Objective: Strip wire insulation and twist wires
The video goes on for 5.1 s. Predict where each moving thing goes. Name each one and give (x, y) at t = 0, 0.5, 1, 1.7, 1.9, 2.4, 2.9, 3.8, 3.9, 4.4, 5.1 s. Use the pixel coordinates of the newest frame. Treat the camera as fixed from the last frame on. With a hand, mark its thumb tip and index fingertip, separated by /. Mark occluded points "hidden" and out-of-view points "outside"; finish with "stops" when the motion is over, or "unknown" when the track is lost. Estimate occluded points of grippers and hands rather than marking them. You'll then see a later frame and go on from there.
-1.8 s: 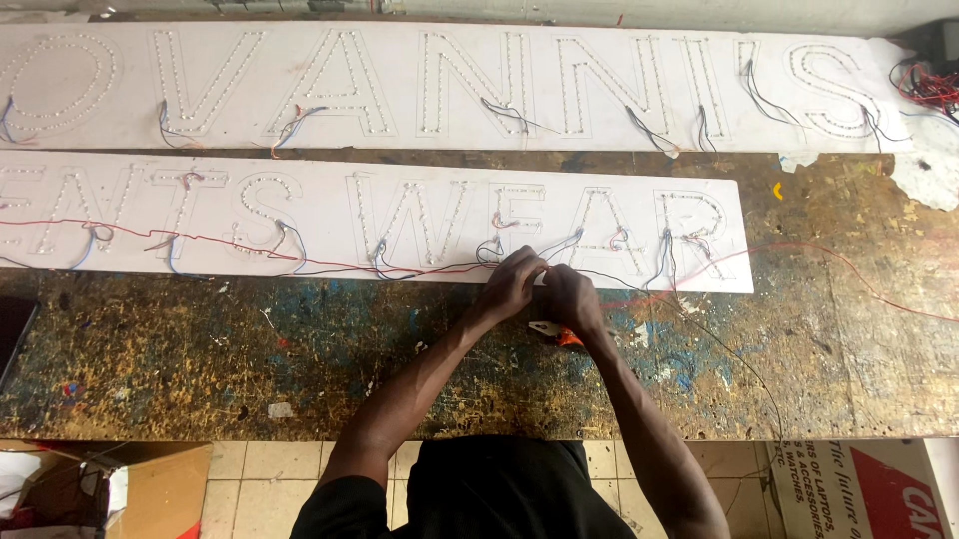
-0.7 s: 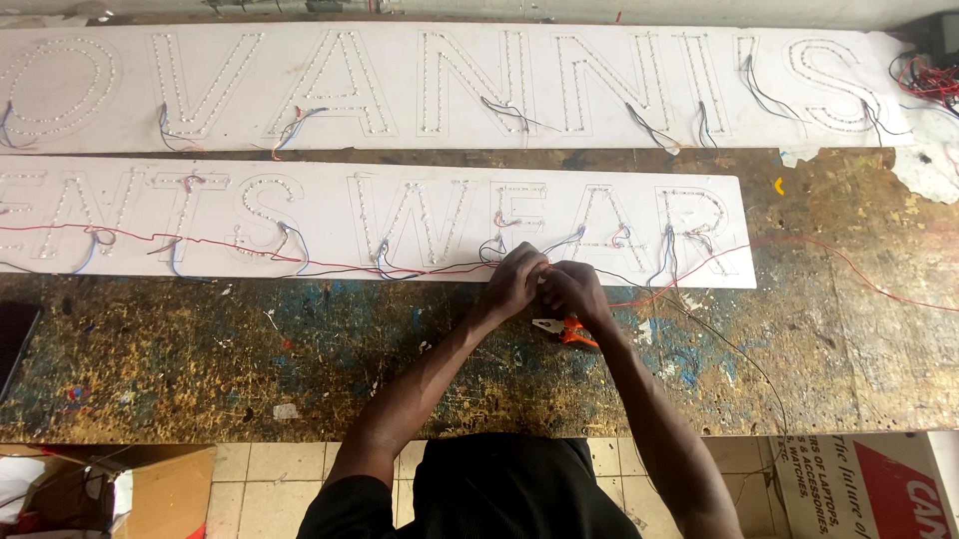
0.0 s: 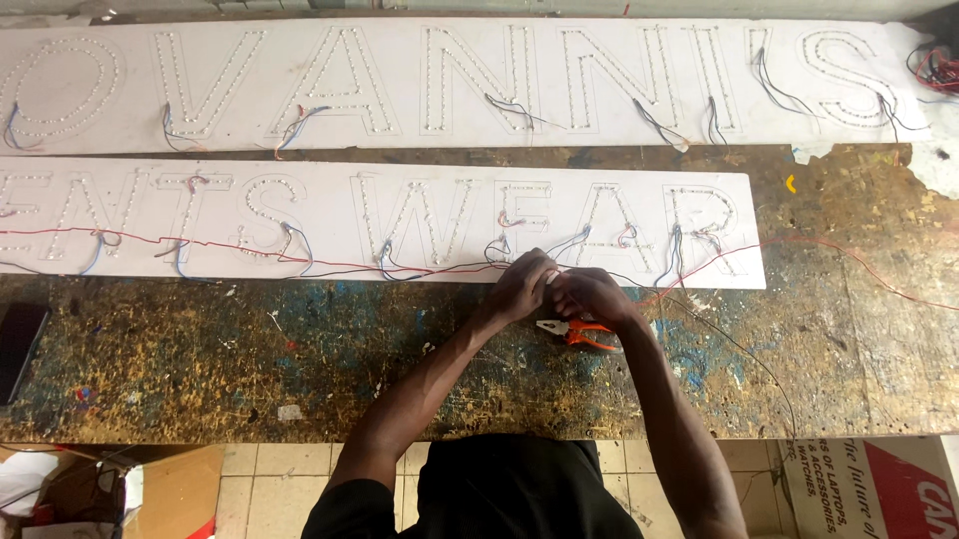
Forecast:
long red wire: (485, 265) (485, 265) (485, 265) (485, 265) (485, 265) (485, 265) (485, 265) (506, 280) (506, 282) (510, 270) (515, 268)
left hand: (551, 272)/(557, 274) (552, 274)/(554, 279) (551, 272)/(560, 275) (554, 270)/(565, 272) (553, 269)/(563, 274) (553, 274)/(558, 279) (545, 281)/(543, 281) (480, 280)/(485, 279) (480, 284)/(480, 285) (471, 279)/(475, 282) (483, 272)/(477, 253)
right hand: (562, 276)/(550, 288) (562, 276)/(554, 280) (559, 280)/(555, 279) (564, 272)/(553, 284) (564, 275)/(556, 286) (563, 285)/(562, 288) (571, 296)/(562, 284) (609, 289)/(598, 284) (607, 289)/(597, 285) (635, 260)/(639, 265) (574, 341)/(576, 303)

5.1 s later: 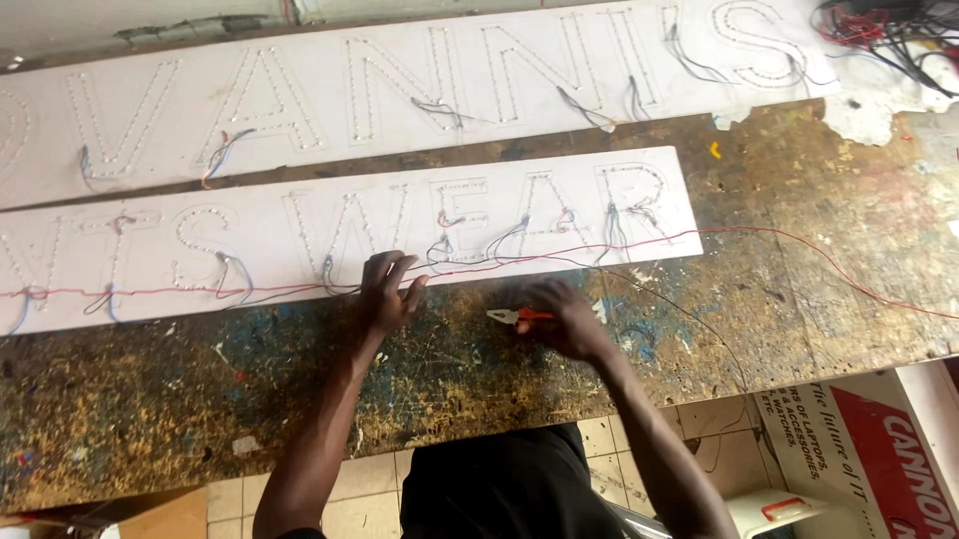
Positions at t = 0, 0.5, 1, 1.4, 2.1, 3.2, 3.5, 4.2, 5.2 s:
orange-handled pliers: (524, 317) (562, 291) (629, 293) (661, 277) (622, 283) (638, 260) (640, 260) (617, 268) (620, 268)
long red wire: (457, 269) (475, 263) (517, 269) (530, 271) (542, 276) (568, 256) (568, 256) (563, 231) (565, 228)
left hand: (425, 277)/(417, 260) (544, 250)/(549, 243) (607, 260)/(605, 257) (613, 257)/(606, 256) (611, 258)/(613, 257) (627, 276)/(627, 275) (605, 251)/(612, 236) (581, 233)/(597, 231) (588, 232)/(599, 231)
right hand: (522, 333)/(520, 295) (559, 293)/(558, 284) (619, 289)/(622, 278) (658, 277)/(657, 271) (620, 290)/(613, 282) (628, 276)/(623, 267) (636, 281)/(630, 264) (607, 285)/(603, 274) (617, 293)/(610, 270)

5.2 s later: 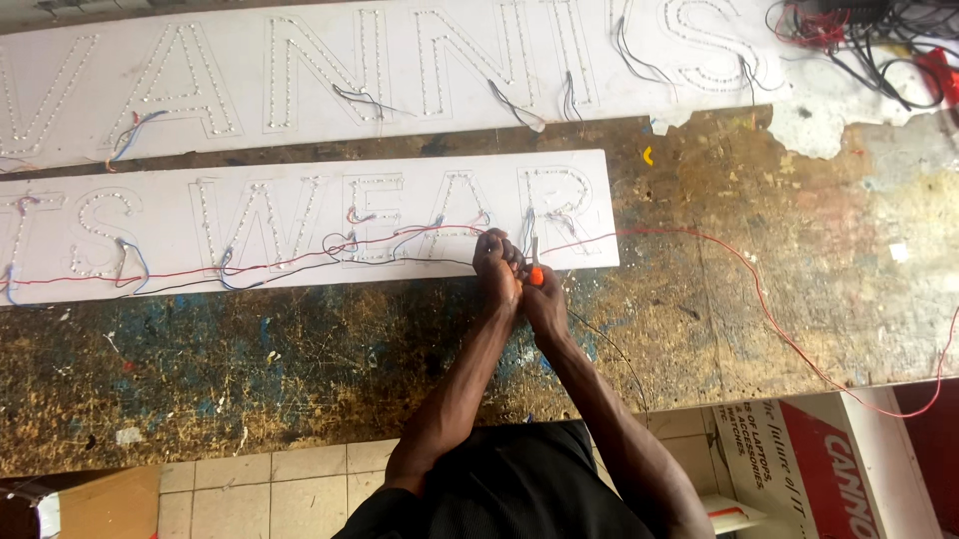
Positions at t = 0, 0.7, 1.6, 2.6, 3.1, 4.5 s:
orange-handled pliers: (535, 271) (552, 268) (560, 268) (587, 261) (621, 256) (644, 247)
long red wire: (468, 229) (464, 246) (453, 259) (465, 254) (462, 253) (458, 262)
left hand: (493, 234)/(503, 233) (481, 235)/(497, 230) (525, 259)/(518, 262) (536, 241)/(537, 241) stops
right hand: (523, 298)/(521, 274) (532, 289)/(541, 261) (539, 286)/(549, 258) (580, 277)/(579, 246) (613, 266)/(610, 240) (558, 279)/(553, 272)

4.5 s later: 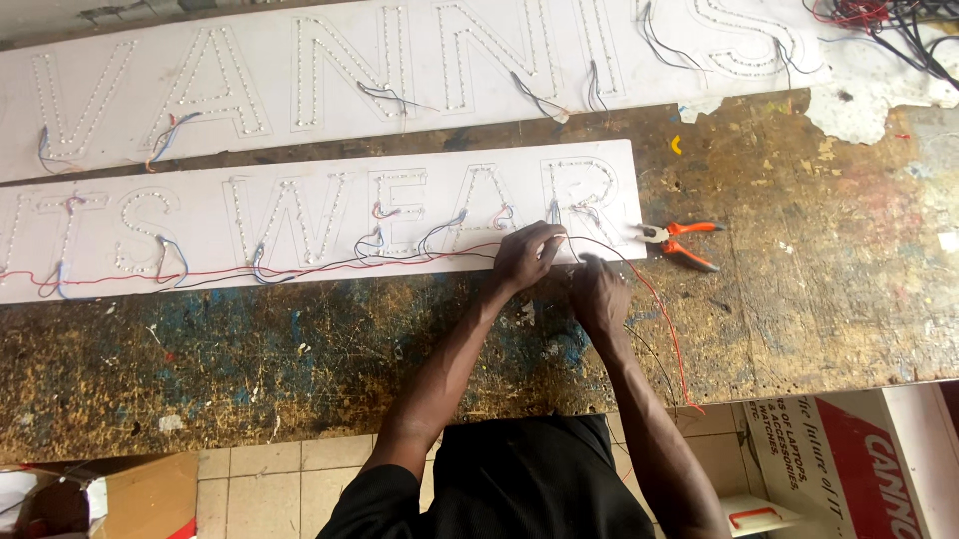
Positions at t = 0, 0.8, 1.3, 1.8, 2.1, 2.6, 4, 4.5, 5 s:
right hand: (584, 270)/(578, 264) (579, 248)/(577, 252) (579, 240)/(575, 240) (583, 241)/(577, 240) (581, 244)/(576, 246) (579, 245)/(573, 242) (584, 255)/(574, 251) (569, 249)/(575, 245) (577, 251)/(575, 256)

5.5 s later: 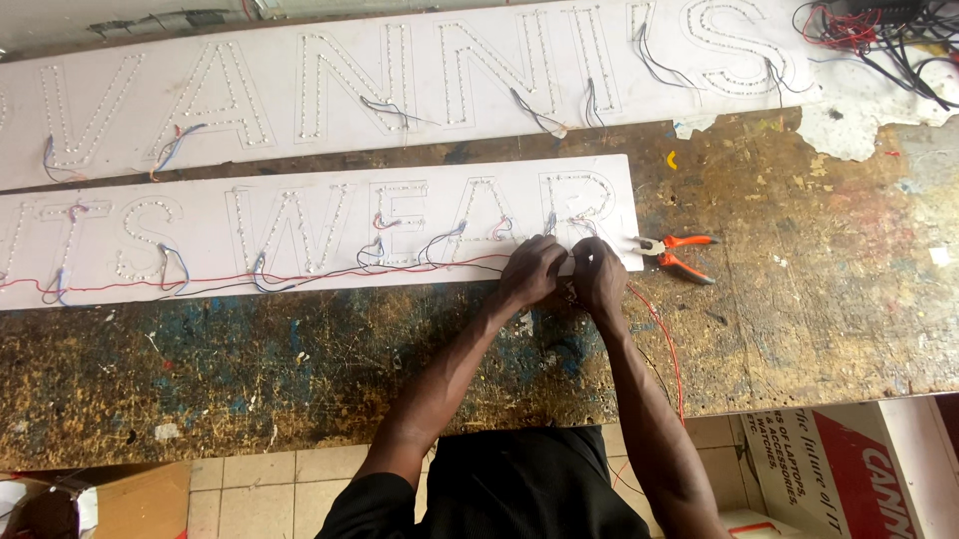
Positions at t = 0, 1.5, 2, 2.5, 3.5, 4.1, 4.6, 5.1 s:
right hand: (577, 246)/(578, 254) (574, 248)/(573, 251) (570, 269)/(579, 260) (563, 266)/(568, 262) (570, 261)/(572, 248) (565, 263)/(558, 263) (575, 273)/(574, 252) (567, 251)/(562, 255)

